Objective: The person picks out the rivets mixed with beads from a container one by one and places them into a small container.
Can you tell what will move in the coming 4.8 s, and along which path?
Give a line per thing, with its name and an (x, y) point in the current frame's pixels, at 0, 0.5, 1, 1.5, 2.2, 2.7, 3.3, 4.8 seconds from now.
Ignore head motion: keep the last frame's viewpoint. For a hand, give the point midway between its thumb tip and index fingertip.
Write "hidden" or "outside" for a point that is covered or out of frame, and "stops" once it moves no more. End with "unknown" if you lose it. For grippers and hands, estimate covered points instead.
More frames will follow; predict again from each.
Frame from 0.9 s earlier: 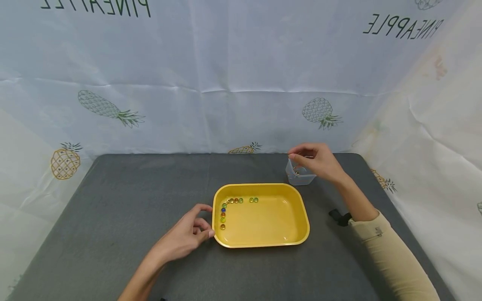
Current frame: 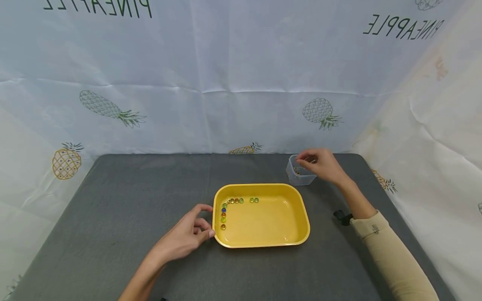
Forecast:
right hand: (299, 163) (296, 166) (296, 165) (294, 161) (263, 176) (242, 188) (229, 202) (228, 208)

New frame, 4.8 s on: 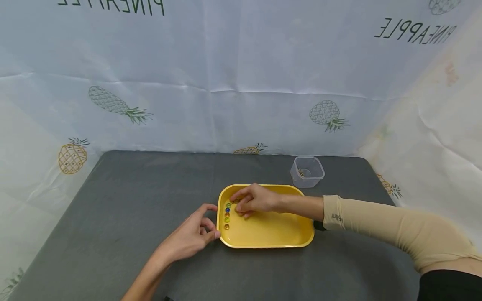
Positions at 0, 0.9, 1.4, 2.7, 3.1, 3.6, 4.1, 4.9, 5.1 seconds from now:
small metal rivet: hidden hidden hidden hidden hidden hidden (232, 224) (240, 219) (242, 216)
right hand: (233, 208) (235, 215) (235, 220) (232, 225) (233, 225) (230, 227) (231, 228) (239, 223) (242, 221)

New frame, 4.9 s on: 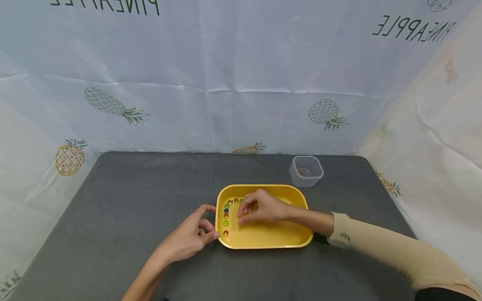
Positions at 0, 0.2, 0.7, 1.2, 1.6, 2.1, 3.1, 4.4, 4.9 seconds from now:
small metal rivet: (239, 220) (240, 217) (248, 206) (261, 187) (277, 171) (296, 159) (303, 159) (302, 161) hidden
right hand: (238, 223) (240, 221) (249, 210) (264, 190) (280, 174) (299, 162) (307, 162) (304, 163) (303, 163)

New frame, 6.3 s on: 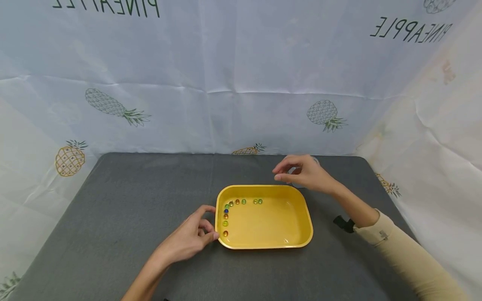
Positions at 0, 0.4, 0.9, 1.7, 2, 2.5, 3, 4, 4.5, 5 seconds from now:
right hand: (277, 178) (264, 187) (249, 202) (236, 206) (233, 208) (231, 208) (231, 209) (235, 213) stops

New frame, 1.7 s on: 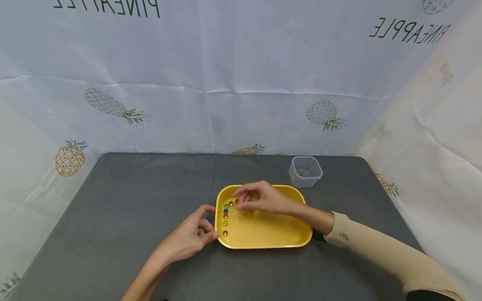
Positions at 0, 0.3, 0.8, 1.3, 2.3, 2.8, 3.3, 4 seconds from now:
right hand: (235, 206) (233, 208) (231, 208) (231, 209) (235, 213) (237, 214) (237, 216) (241, 216)

